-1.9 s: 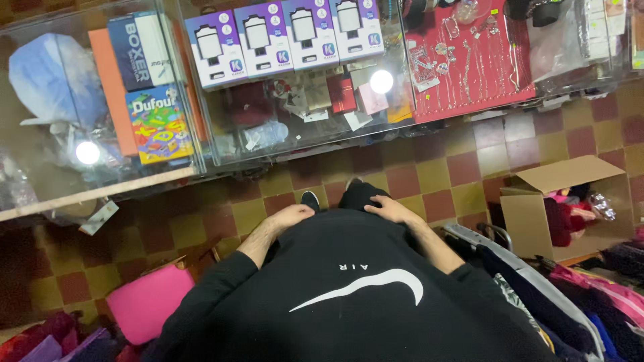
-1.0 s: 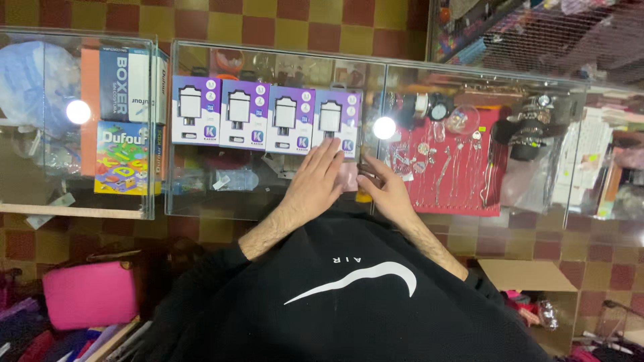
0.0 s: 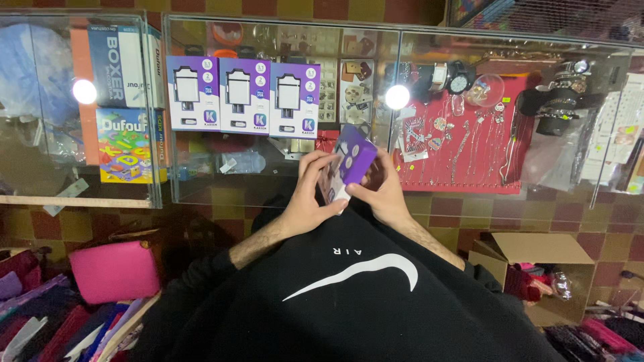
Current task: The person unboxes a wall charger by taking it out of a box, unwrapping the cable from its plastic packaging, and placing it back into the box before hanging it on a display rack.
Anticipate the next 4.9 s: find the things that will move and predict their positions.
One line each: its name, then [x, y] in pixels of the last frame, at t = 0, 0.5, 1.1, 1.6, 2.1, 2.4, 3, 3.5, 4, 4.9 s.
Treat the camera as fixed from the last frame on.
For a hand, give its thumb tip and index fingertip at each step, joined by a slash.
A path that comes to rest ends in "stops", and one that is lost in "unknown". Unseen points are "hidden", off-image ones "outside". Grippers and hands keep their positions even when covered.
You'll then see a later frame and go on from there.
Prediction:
purple and white charger box: [347, 164] [326, 174] [324, 192] [330, 188] [347, 185] [350, 179] [334, 169] [331, 171] [333, 169] [362, 155]
clear plastic tray: hidden hidden hidden hidden hidden hidden hidden [366, 167] [416, 157] [408, 180]
white wall charger: hidden hidden hidden hidden hidden hidden hidden [359, 166] [430, 148] [408, 171]
coiled white USB cable: hidden hidden hidden hidden hidden hidden hidden hidden [406, 170] [411, 193]
left hand: [349, 202]/[337, 158] [310, 202]/[305, 146] [284, 190]/[296, 163] [315, 202]/[319, 178] [360, 229]/[347, 154] [373, 211]/[350, 150] [359, 183]/[355, 149] [355, 187]/[347, 144] [352, 202]/[328, 134] [359, 175]/[344, 143]
right hand: [346, 188]/[368, 144] [306, 208]/[331, 149] [313, 225]/[325, 172] [325, 220]/[335, 166] [347, 221]/[356, 159] [356, 211]/[367, 156] [359, 196]/[359, 164] [380, 168]/[386, 168] [441, 155]/[460, 150] [417, 169]/[433, 153]

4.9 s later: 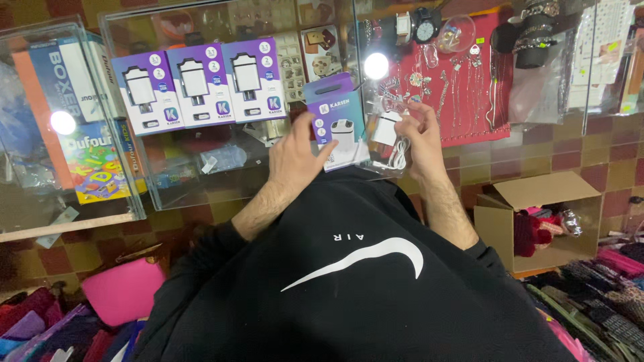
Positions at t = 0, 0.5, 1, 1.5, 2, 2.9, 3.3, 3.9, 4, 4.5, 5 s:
purple and white charger box: [337, 123] [321, 104] [317, 116] [313, 121] stops
clear plastic tray: [387, 139] [388, 128] [385, 126] [396, 137] [393, 133] [381, 140] [388, 131] [403, 126] [402, 124] [395, 124] [396, 120]
white wall charger: [385, 130] [390, 119] [383, 119] [388, 138] [385, 128] [377, 138] [438, 109] [444, 100] stops
coiled white USB cable: [397, 155] [398, 145] [393, 145] [392, 164] [386, 157] [387, 150] [387, 147] [387, 147] [387, 147] [393, 147] [406, 141]
left hand: [336, 144]/[314, 113] [357, 126]/[345, 109] [347, 132]/[348, 112] [388, 140]/[386, 134] [377, 122]/[374, 132] [370, 138]/[363, 139] [376, 133]/[370, 111] [408, 160]/[400, 126] [410, 161]/[398, 123] [402, 168]/[390, 122] [397, 157]/[382, 115]
right hand: [394, 125]/[408, 106] [403, 111]/[418, 94] [400, 110]/[408, 92] [398, 136]/[406, 102] [399, 128]/[412, 92] [375, 157]/[380, 119] [431, 129]/[444, 93] [430, 129]/[430, 106] [420, 138]/[419, 124] [406, 141]/[410, 131] [418, 142]/[426, 125]

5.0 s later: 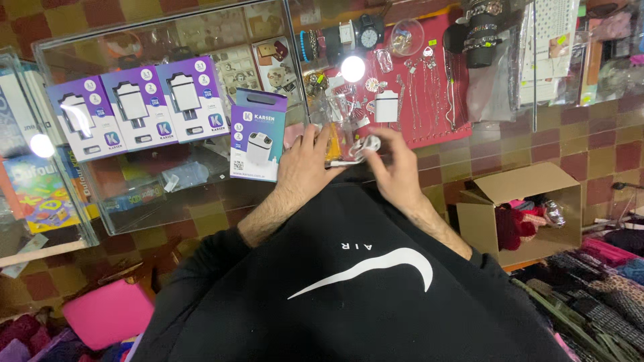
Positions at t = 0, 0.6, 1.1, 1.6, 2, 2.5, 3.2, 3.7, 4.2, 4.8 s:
coiled white USB cable: [363, 148] [367, 160] [363, 164] [357, 175] [360, 163] [340, 162] [354, 162] [350, 166] [389, 140] [398, 141]
left hand: [347, 167]/[327, 127] [343, 165]/[344, 162] [350, 159]/[354, 157] [353, 152]/[347, 153] [354, 161]/[352, 149] [349, 163]/[345, 155] [345, 156]/[339, 160] [352, 156]/[351, 149] [407, 147]/[412, 143] [424, 132]/[410, 120]
right hand: [364, 152]/[368, 134] [358, 171]/[369, 143] [359, 166]/[361, 162] [359, 160]/[350, 170] [366, 142]/[360, 153] [357, 156]/[347, 137] [344, 162]/[339, 178] [364, 153]/[362, 153] [407, 149]/[411, 142] [425, 141]/[422, 137]

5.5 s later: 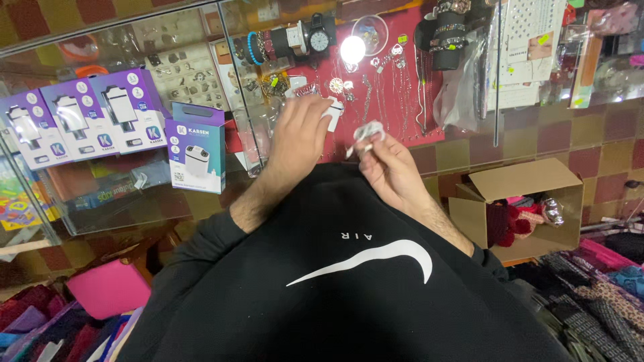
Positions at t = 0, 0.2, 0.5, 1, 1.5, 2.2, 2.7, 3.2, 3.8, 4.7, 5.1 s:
white wall charger: [331, 115] [333, 112] [333, 138] [308, 169] [287, 177] [281, 178] [281, 175] [277, 167] [274, 185] [278, 182] [273, 180]
coiled white USB cable: [368, 134] [386, 127] [388, 127] [339, 131] [314, 126] [318, 135] [332, 136] [309, 135] [306, 149] [309, 152] [302, 148]
left hand: [333, 118]/[333, 103] [340, 122]/[334, 90] [346, 148]/[340, 116] [317, 184]/[315, 155] [295, 191]/[293, 164] [292, 190]/[278, 172] [286, 172]/[281, 171] [283, 176]/[279, 160] [285, 189]/[276, 173] [284, 190]/[282, 171] [286, 184]/[281, 165]
right hand: [373, 141]/[366, 141] [386, 135]/[379, 133] [394, 136]/[386, 136] [347, 149]/[343, 149] [325, 153]/[321, 147] [324, 154]/[325, 152] [302, 162]/[314, 159] [306, 157]/[299, 149] [295, 174]/[295, 165] [295, 175]/[299, 166] [289, 173]/[291, 166]

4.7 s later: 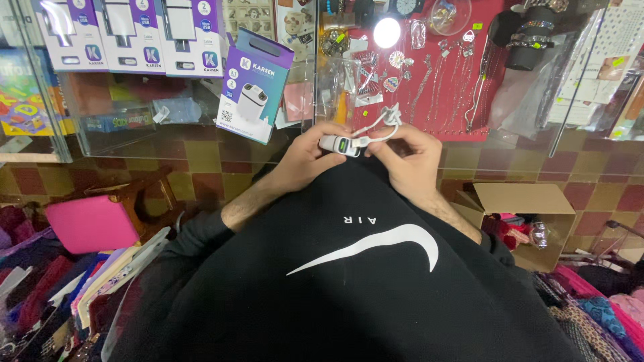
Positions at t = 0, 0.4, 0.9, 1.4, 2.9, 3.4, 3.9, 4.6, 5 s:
clear plastic tray: [339, 86] [339, 86] [339, 86] [339, 86] [332, 102] [333, 97] stops
white wall charger: [340, 146] [341, 142] [342, 136] [334, 131] [322, 88] stops
coiled white USB cable: [388, 120] [381, 114] [376, 106] [400, 103] [348, 63] [353, 83] [359, 102] [340, 115] [337, 124]
left hand: [345, 155]/[348, 134] [354, 148]/[354, 127] [354, 135]/[353, 116] [345, 134]/[341, 117] [330, 131]/[324, 130] [328, 132]/[321, 127] [346, 139]/[332, 113] [339, 129]/[330, 93] [338, 128]/[336, 109]
right hand: [367, 141]/[373, 133] [360, 138]/[364, 131] [370, 130]/[368, 115] [398, 111]/[392, 109] [333, 106]/[327, 84] [335, 107]/[328, 86] [374, 86]/[360, 65] [348, 121]/[352, 103] [335, 134]/[348, 119]

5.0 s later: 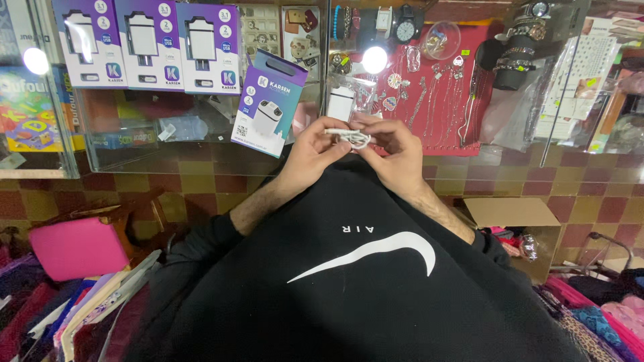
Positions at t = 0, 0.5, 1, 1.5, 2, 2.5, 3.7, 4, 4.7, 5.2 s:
clear plastic tray: [347, 108] [347, 108] [347, 108] [353, 114] [352, 112] [349, 111] [349, 111] [349, 110] [352, 112] [331, 129]
white wall charger: [339, 105] [339, 105] [339, 105] [339, 105] [339, 105] [339, 105] [339, 105] [339, 105] [342, 105] [327, 120]
coiled white USB cable: [351, 138] [356, 148] [365, 133] [367, 119] [364, 114] [360, 115] [360, 115] [361, 113] [361, 127] [341, 150]
left hand: [351, 141]/[349, 125] [355, 151]/[346, 136] [350, 151]/[351, 144] [338, 144]/[346, 141] [343, 140]/[354, 136] [341, 141]/[346, 136] [330, 135]/[333, 123] [335, 134]/[337, 118] [339, 138]/[323, 96] [320, 148]/[311, 104]
right hand: [351, 146]/[363, 132] [374, 131]/[359, 134] [361, 148]/[369, 113] [364, 132]/[380, 104] [369, 120]/[370, 97] [357, 136]/[358, 129] [361, 132]/[360, 128] [360, 133]/[360, 122] [367, 118]/[382, 88] [347, 134]/[356, 104]

